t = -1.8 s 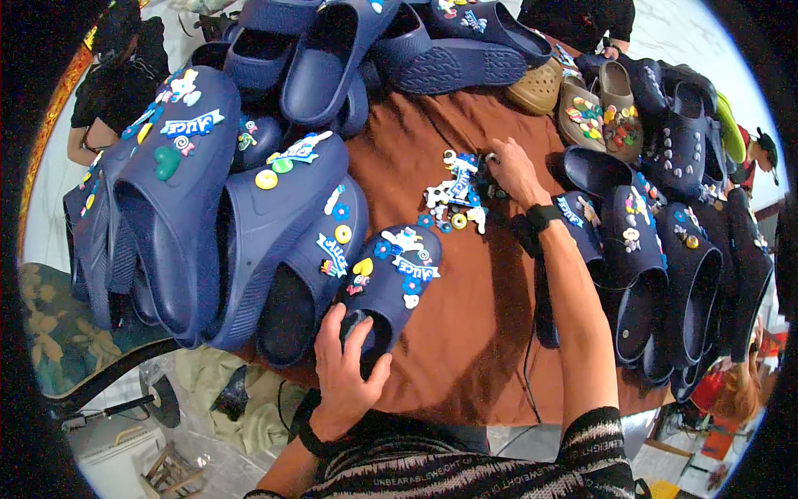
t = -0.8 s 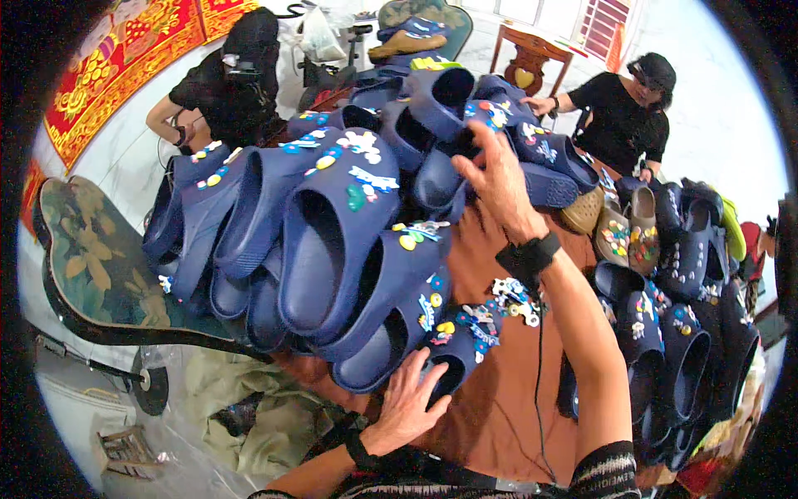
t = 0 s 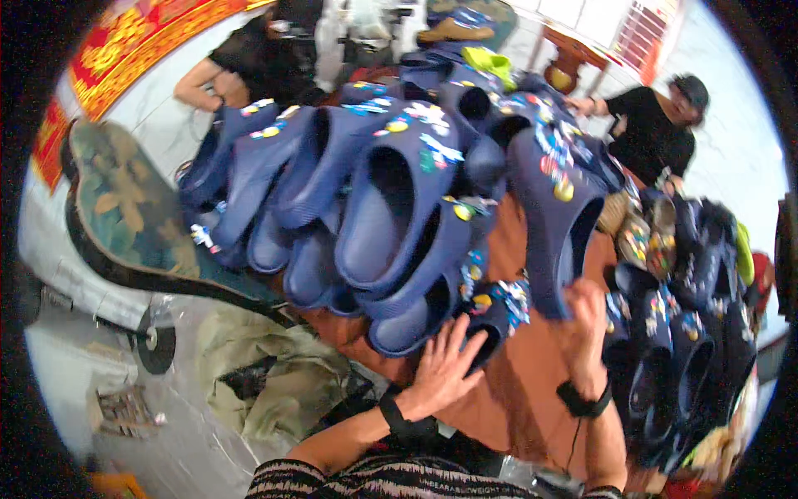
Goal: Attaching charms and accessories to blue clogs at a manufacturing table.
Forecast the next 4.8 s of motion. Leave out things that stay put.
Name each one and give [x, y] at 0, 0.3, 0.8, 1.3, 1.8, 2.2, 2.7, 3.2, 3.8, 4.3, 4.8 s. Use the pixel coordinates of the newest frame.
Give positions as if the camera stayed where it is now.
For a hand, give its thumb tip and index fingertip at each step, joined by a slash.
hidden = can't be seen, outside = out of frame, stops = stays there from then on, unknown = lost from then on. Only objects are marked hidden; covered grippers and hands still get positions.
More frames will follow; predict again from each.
navy blue clog: [556, 218] [553, 383] [526, 384] [515, 382] [517, 384] [515, 385] [513, 386] [513, 388] [519, 388] [518, 386] [522, 374]
yellow round charm: [564, 191] [562, 362] [518, 367] hidden hidden hidden hidden hidden hidden hidden hidden
red ring charm: [557, 176] [576, 351] [568, 368] stops
blue and white lettered banner charm: [545, 143] [574, 332] [547, 340] [537, 337] [537, 337] [537, 337] [537, 330] hidden hidden hidden hidden
left hand: [479, 372]/[480, 334] [473, 363]/[479, 323] [508, 403]/[523, 374] [500, 399]/[522, 367] [498, 388]/[522, 364] [495, 388]/[520, 363] [496, 386]/[521, 363] [494, 388]/[521, 364] [494, 386]/[523, 363] [493, 386]/[521, 362] [495, 373]/[526, 349]
right hand: [553, 320]/[564, 295] [516, 458]/[529, 435] [517, 431]/[523, 421] [547, 341]/[561, 331] [547, 343]/[561, 338] [546, 336]/[559, 321] [528, 332]/[539, 324] [524, 335]/[533, 324] [536, 335]/[534, 333] [548, 341]/[549, 355] [588, 288]/[581, 314]

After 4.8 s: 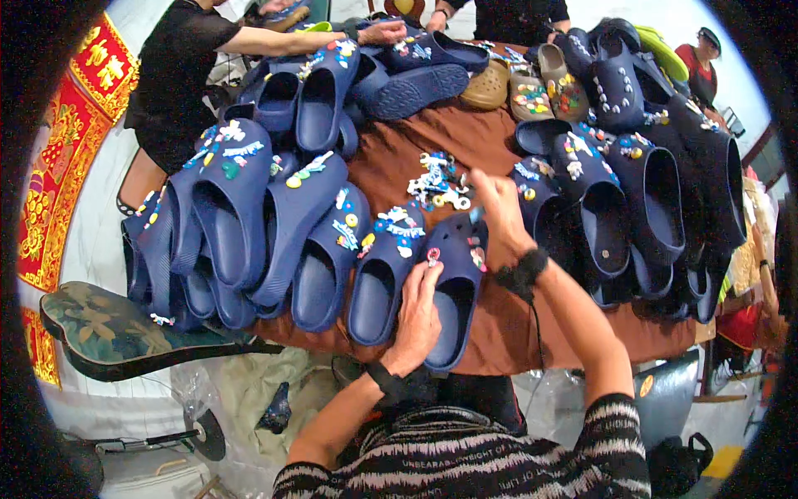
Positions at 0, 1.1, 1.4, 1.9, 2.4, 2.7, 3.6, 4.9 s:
pink and white charm: [478, 258] [478, 258] [478, 258] [478, 258] [478, 258] [479, 260] [484, 264] [492, 269]
left hand: [428, 303]/[438, 265] [440, 282]/[444, 243] [440, 285]/[448, 251] [431, 281]/[446, 243] [431, 278]/[449, 247] [436, 283]/[448, 241] [442, 281]/[448, 237] [432, 314]/[425, 280]
right hand: [475, 174]/[485, 202] [456, 246]/[463, 243] [457, 249]/[469, 247] [491, 192]/[471, 207] [471, 236]/[466, 241] [473, 250]/[476, 243] [485, 260]/[487, 253] [490, 279]/[493, 270]

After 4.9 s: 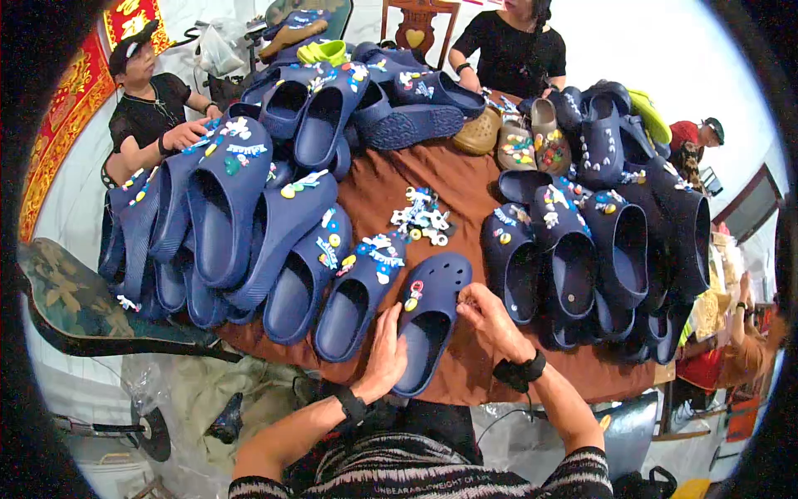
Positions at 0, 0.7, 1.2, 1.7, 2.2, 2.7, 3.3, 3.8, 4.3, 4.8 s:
red ring charm: [416, 287] [416, 287] hidden hidden hidden hidden hidden [422, 280] [425, 252] [427, 226]
pink and white charm: [464, 299] [450, 224] hidden hidden hidden hidden hidden hidden hidden hidden
right hand: [460, 310]/[463, 301] [450, 234]/[450, 228] [414, 290]/[417, 286] [423, 281]/[425, 278] [430, 281]/[430, 276] [429, 280]/[430, 278] [430, 281]/[427, 278] [426, 274]/[424, 271] [417, 287]/[415, 286] [426, 238]/[425, 234]

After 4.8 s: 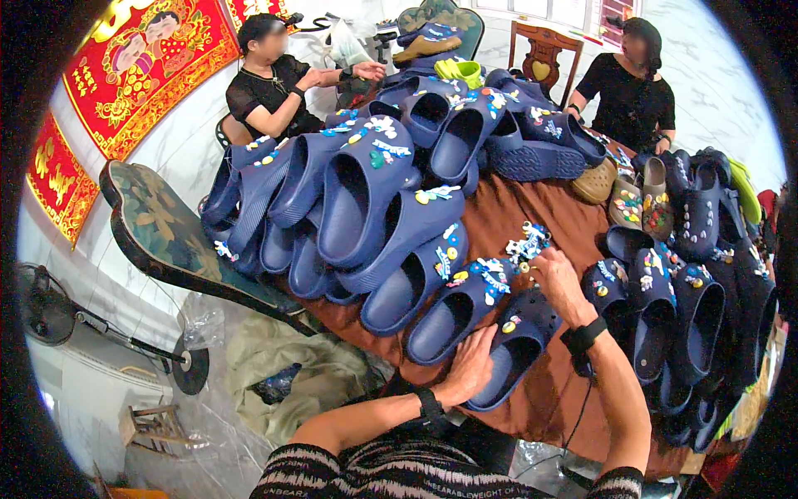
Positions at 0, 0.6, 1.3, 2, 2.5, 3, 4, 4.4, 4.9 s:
yellow round charm: [509, 327] hidden hidden hidden hidden [547, 286] [566, 252] [557, 257] [562, 261]
red ring charm: [535, 263] [518, 279] stops
left hand: [486, 358]/[491, 323] [485, 359]/[487, 329] [486, 360]/[490, 326] [485, 358]/[491, 327] [486, 360]/[493, 327] [479, 352]/[489, 321] [456, 261]/[475, 259] [411, 237]/[432, 228] [408, 182]/[429, 177]
right hand: [531, 274]/[531, 270] [492, 335]/[499, 326] [501, 322]/[509, 319] [498, 320]/[508, 317] [508, 318]/[510, 318] [541, 277]/[535, 280] [566, 245]/[566, 244] [557, 260]/[556, 256] [550, 266]/[546, 268]

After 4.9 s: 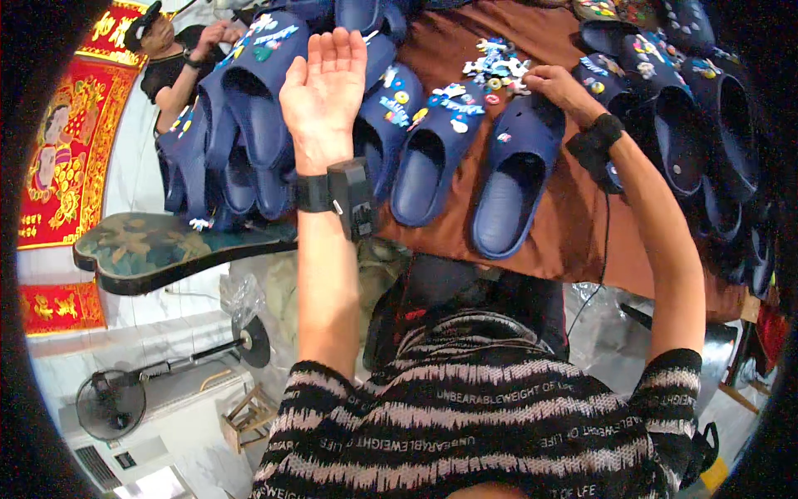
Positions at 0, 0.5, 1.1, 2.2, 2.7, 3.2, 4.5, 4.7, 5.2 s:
navy blue clog: [517, 172] [515, 179] [519, 185] [520, 176] [501, 175] stops
white rabbit charm: hidden hidden hidden hidden hidden hidden [520, 89] [517, 112] [516, 109]
small pale charm: [504, 137] [504, 137] hidden [522, 111] hidden hidden hidden hidden hidden
left hand: [300, 58]/[314, 40] [493, 186]/[489, 145] [495, 174]/[480, 139] [490, 187]/[482, 146] [478, 191]/[475, 149] [477, 191]/[471, 151] [472, 195]/[466, 152] [473, 195]/[467, 149] [471, 180]/[484, 142]
right hand: [522, 77]/[520, 82] [520, 91]/[521, 94] [493, 131]/[503, 128] [523, 101]/[527, 109] [522, 77]/[524, 73] [505, 90]/[513, 77] [523, 92]/[524, 101] [518, 112]/[516, 121] [516, 113]/[516, 117]

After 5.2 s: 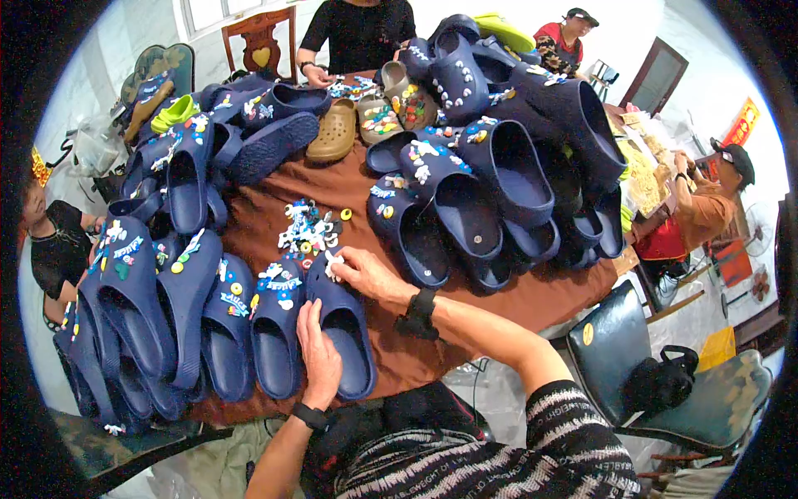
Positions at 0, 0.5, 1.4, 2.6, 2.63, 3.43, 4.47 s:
navy blue clog: [339, 324] [341, 326] [336, 331] [336, 328] [336, 328] [347, 322] [354, 332]
white rabbit charm: [333, 264] [332, 265] [327, 267] [326, 263] [326, 263] [361, 267] [345, 270]
left hand: [319, 339]/[316, 304] [319, 338]/[315, 303] [314, 338]/[310, 304] [314, 335]/[310, 301] [314, 335]/[310, 301] [328, 334]/[323, 300] [341, 335]/[337, 299]
right hand: [333, 269]/[336, 271] [332, 273]/[334, 269] [327, 277]/[329, 268] [325, 274]/[328, 265] [324, 275]/[327, 266] [365, 270]/[357, 270] [357, 276]/[358, 270]

